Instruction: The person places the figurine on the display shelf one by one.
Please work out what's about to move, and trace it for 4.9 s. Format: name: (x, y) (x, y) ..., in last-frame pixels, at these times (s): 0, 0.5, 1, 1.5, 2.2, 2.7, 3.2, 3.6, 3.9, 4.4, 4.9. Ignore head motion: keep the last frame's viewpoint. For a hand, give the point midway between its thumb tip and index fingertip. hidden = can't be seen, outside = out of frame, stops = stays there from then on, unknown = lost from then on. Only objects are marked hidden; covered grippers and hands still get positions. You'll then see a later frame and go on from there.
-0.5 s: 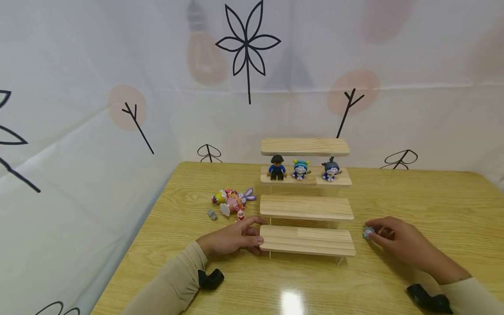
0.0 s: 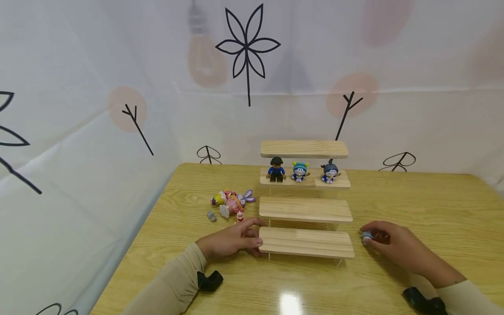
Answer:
small blue-gray figurine: (366, 237) (367, 236) (368, 227) (372, 217) (368, 215) (347, 212) (328, 209) (320, 209) stops
right hand: (368, 238) (368, 240) (370, 227) (377, 216) (375, 216) (354, 214) (334, 212) (325, 210) stops

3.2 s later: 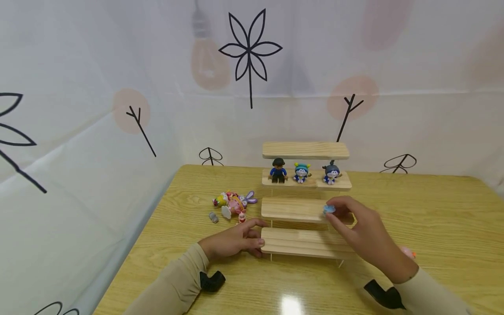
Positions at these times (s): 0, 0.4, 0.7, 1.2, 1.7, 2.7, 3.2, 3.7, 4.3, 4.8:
small blue-gray figurine: (329, 210) (321, 210) stops
right hand: (335, 212) (327, 211) (326, 212) (325, 212) (325, 212) (362, 214) (377, 224) (383, 235) (397, 243) (402, 245)

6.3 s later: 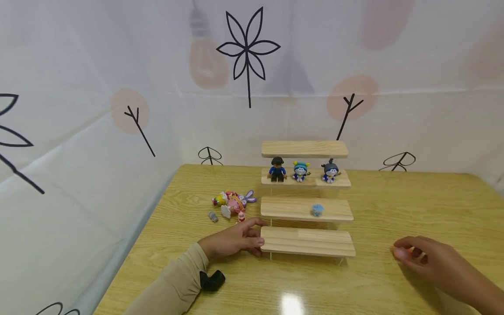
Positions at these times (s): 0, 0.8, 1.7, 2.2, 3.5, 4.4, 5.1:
round pink bird figurine: (400, 253) (389, 243) (377, 222) (362, 215) (339, 210) (336, 208) (335, 208)
right hand: (402, 254) (389, 242) (377, 224) (365, 220) (342, 215) (343, 209) (343, 209)

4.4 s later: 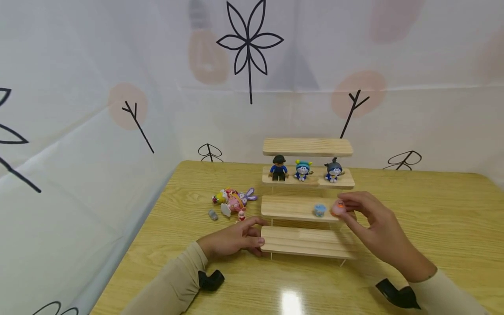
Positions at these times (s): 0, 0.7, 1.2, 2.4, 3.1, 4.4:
left hand: (273, 233) (273, 233) (273, 234) (273, 233) (273, 233) (246, 205)
right hand: (346, 210) (346, 210) (353, 207) (358, 243) (352, 246) (352, 244)

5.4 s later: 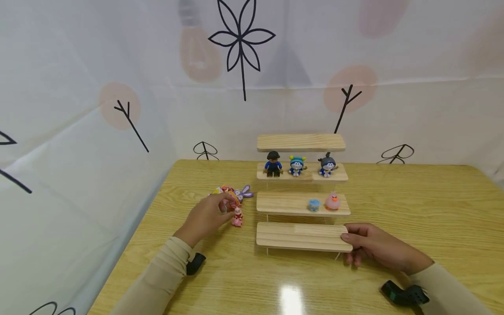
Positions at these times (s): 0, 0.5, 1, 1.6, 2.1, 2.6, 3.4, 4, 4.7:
pink and red Piglet figurine: (238, 213) (238, 212) (238, 212) (238, 213) (237, 213) (235, 208) (237, 201) (240, 199) (264, 199)
left hand: (244, 210) (246, 211) (246, 212) (245, 213) (245, 213) (242, 207) (243, 200) (248, 198) (272, 197)

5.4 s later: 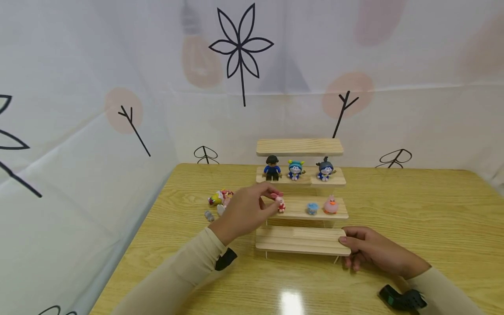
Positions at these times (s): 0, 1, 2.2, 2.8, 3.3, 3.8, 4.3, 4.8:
pink and red Piglet figurine: (280, 202) (293, 202) stops
left hand: (289, 201) (304, 201) (298, 196) (259, 185) (242, 177) (234, 176) (231, 178) (229, 182)

